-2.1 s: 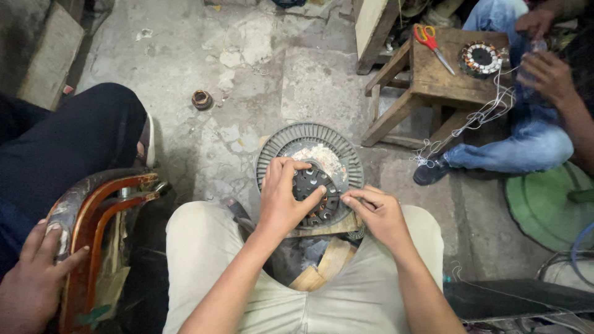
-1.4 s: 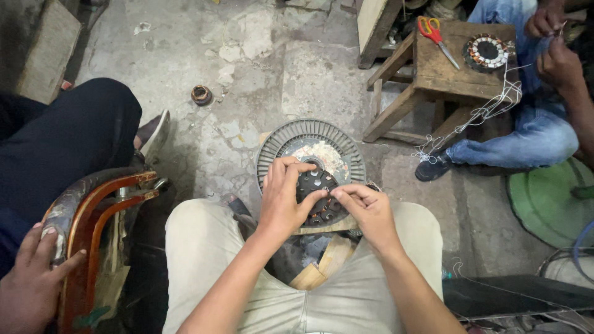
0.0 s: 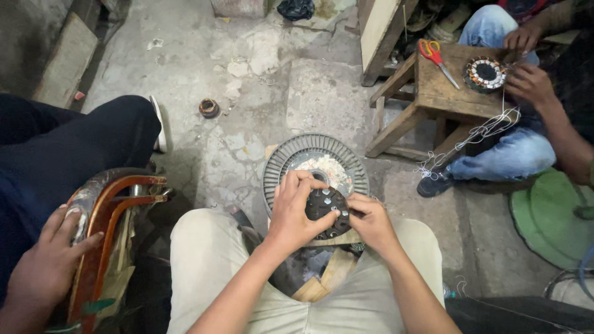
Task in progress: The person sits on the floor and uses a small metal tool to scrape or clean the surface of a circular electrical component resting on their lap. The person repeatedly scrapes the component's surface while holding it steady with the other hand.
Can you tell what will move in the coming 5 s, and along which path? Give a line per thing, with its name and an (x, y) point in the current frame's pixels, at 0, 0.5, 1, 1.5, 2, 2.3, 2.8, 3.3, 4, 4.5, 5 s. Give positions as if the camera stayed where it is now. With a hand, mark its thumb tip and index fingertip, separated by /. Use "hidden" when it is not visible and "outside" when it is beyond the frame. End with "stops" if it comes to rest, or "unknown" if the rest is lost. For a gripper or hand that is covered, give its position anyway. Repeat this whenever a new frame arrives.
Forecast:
small thin metal tool: (347, 211) (346, 205) (348, 206) (347, 210) (347, 209) (331, 210) (333, 202) (348, 195) (343, 207) (349, 201) (357, 208)
left hand: (336, 215)/(323, 186) (332, 207)/(318, 178) (334, 207)/(318, 178) (329, 206)/(312, 177) (330, 207)/(313, 178) (329, 205)/(314, 177) (331, 208)/(316, 178) (333, 210)/(319, 182) (333, 208)/(321, 179) (336, 205)/(321, 176) (342, 212)/(328, 181)
right hand: (343, 216)/(340, 209) (351, 214)/(348, 208) (352, 213)/(355, 210) (351, 216)/(350, 211) (350, 214)/(350, 211) (338, 219)/(333, 213) (342, 209)/(337, 203) (351, 197)/(351, 195) (345, 216)/(344, 211) (352, 209)/(353, 201) (360, 216)/(363, 207)

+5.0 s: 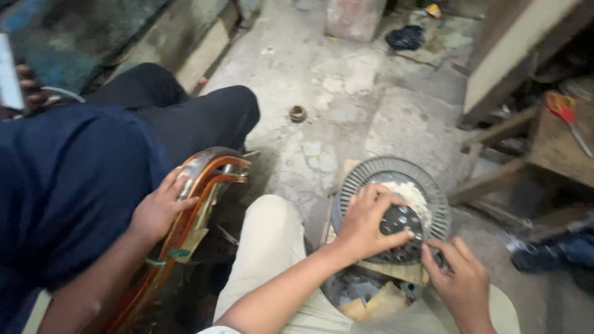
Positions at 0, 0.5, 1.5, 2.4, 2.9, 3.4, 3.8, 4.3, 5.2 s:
dark round slotted stator core: (397, 232) (394, 233) (402, 236) (395, 227) (390, 223) (391, 221) (394, 226) (389, 224) (385, 219)
small thin metal tool: (423, 241) (422, 244) (415, 239) (407, 234) (416, 237) (434, 227) (421, 219) (408, 239) (400, 233)
left hand: (410, 239)/(402, 205) (405, 240)/(400, 205) (414, 240)/(407, 211) (405, 234)/(400, 200) (399, 231)/(395, 201) (401, 229)/(395, 199) (403, 235)/(398, 207) (403, 228)/(395, 198) (397, 223)/(388, 193)
right hand: (425, 251)/(431, 243) (422, 255)/(429, 246) (420, 246)/(420, 242) (414, 241)/(407, 236) (429, 241)/(420, 243) (435, 228)/(435, 229) (422, 224)/(422, 223) (408, 248)/(408, 241) (405, 246)/(406, 235)

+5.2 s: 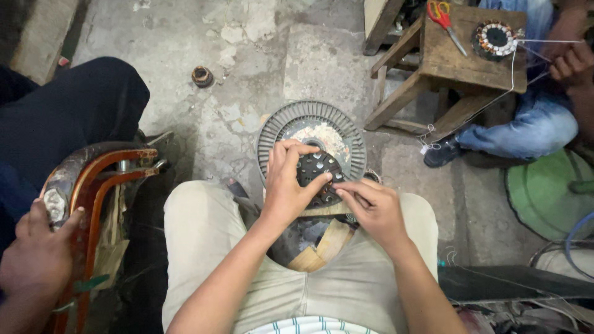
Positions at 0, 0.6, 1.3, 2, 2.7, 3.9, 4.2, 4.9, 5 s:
dark round slotted stator core: (316, 178) (317, 183) (320, 184) (317, 185) (319, 183) (336, 190) stops
small thin metal tool: (333, 186) (334, 182) (355, 175) (346, 187) (348, 184) (375, 183) (370, 177) (385, 172) (383, 172)
left hand: (328, 178)/(311, 151) (331, 184)/(313, 153) (334, 188)/(318, 159) (332, 188)/(316, 160) (338, 183)/(319, 155) (351, 193)/(334, 168) (349, 190)/(334, 168) (352, 192)/(339, 171) (353, 192)/(339, 171)
right hand: (340, 197)/(339, 187) (348, 191)/(337, 183) (358, 175)/(357, 174) (347, 195)/(343, 185) (353, 192)/(352, 186) (379, 186)/(377, 188) (377, 180)/(374, 177) (386, 173)/(387, 178) (385, 174)/(386, 178)

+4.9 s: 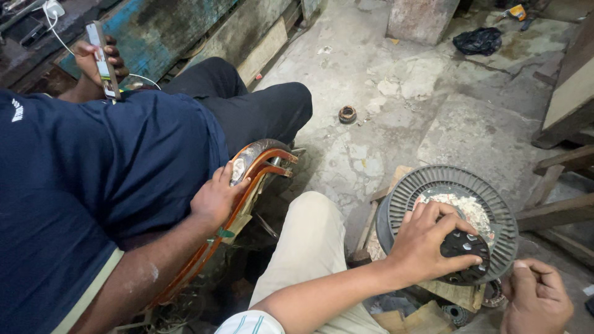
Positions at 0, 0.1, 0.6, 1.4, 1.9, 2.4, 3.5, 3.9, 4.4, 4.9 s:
dark round slotted stator core: (459, 255) (458, 255) (449, 255) (442, 242) (444, 245) (444, 244) (438, 235) (435, 234) (439, 233) (446, 238)
small thin metal tool: (515, 263) (513, 262) (495, 261) (482, 246) (477, 239) (466, 247) (471, 256) (464, 254) (443, 251) (463, 248)
left hand: (476, 264)/(466, 237) (476, 264)/(466, 236) (470, 266)/(461, 236) (460, 251)/(452, 218) (459, 256)/(453, 222) (453, 254)/(453, 221) (449, 238)/(440, 206) (449, 237)/(439, 204) (452, 237)/(441, 204) (460, 255)/(453, 211)
right hand: (517, 266)/(516, 272) (516, 266)/(515, 272) (500, 267)/(498, 266) (483, 248)/(487, 250) (477, 240)/(479, 242) (448, 256)/(454, 250) (474, 264)/(476, 259) (467, 264)/(468, 258) (447, 259)/(446, 254) (468, 253)/(462, 247)

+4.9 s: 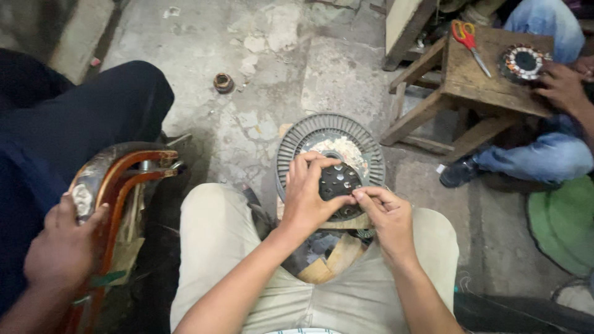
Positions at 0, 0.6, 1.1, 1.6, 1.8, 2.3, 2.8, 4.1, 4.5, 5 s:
dark round slotted stator core: (337, 190) (342, 197) (345, 199) (338, 197) (339, 195) (343, 195) (347, 197) (342, 204) stops
small thin metal tool: (355, 192) (358, 191) (361, 188) (352, 187) (352, 186) (363, 180) (362, 180) stops
left hand: (352, 201)/(336, 164) (351, 198)/(340, 167) (353, 203)/(343, 174) (348, 195)/(340, 167) (349, 194)/(340, 168) (353, 189)/(343, 166) (356, 186)/(349, 167) (352, 190)/(345, 172) stops
right hand: (359, 195)/(354, 191) (374, 203)/(359, 193) (377, 203)/(365, 192) (368, 202)/(355, 191) (369, 200)/(355, 189) (367, 191)/(366, 174) (362, 186)/(359, 177) (359, 188)/(355, 179) stops

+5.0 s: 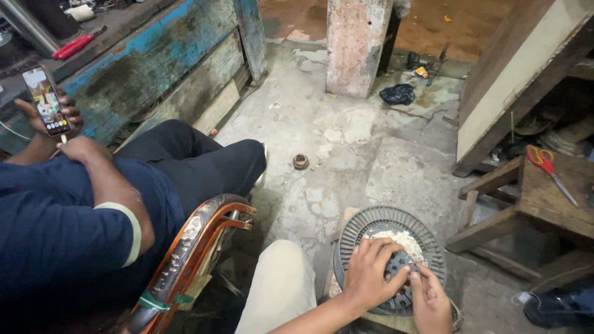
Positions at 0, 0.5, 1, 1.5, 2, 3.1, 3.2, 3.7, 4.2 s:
dark round slotted stator core: (394, 280) (397, 282) (390, 280) (389, 278) (390, 279) (395, 252) (396, 252) (394, 259) (390, 260)
small thin metal tool: (414, 268) (424, 270) (417, 276) (416, 274) (416, 280) (410, 258) (411, 258) (420, 259) (422, 259)
left hand: (408, 272)/(400, 251) (410, 276)/(406, 257) (404, 280)/(405, 262) (406, 275)/(404, 255) (405, 274)/(390, 246) (409, 266)/(397, 229) (411, 266)/(399, 229) (405, 258)/(396, 229) (405, 258)/(394, 231)
right hand: (415, 279)/(414, 267) (424, 278)/(423, 269) (418, 282)/(415, 280) (416, 279)/(411, 274) (414, 284)/(410, 277) (419, 256)/(404, 268) (423, 256)/(407, 267) (421, 262)/(411, 273) (422, 262)/(413, 268)

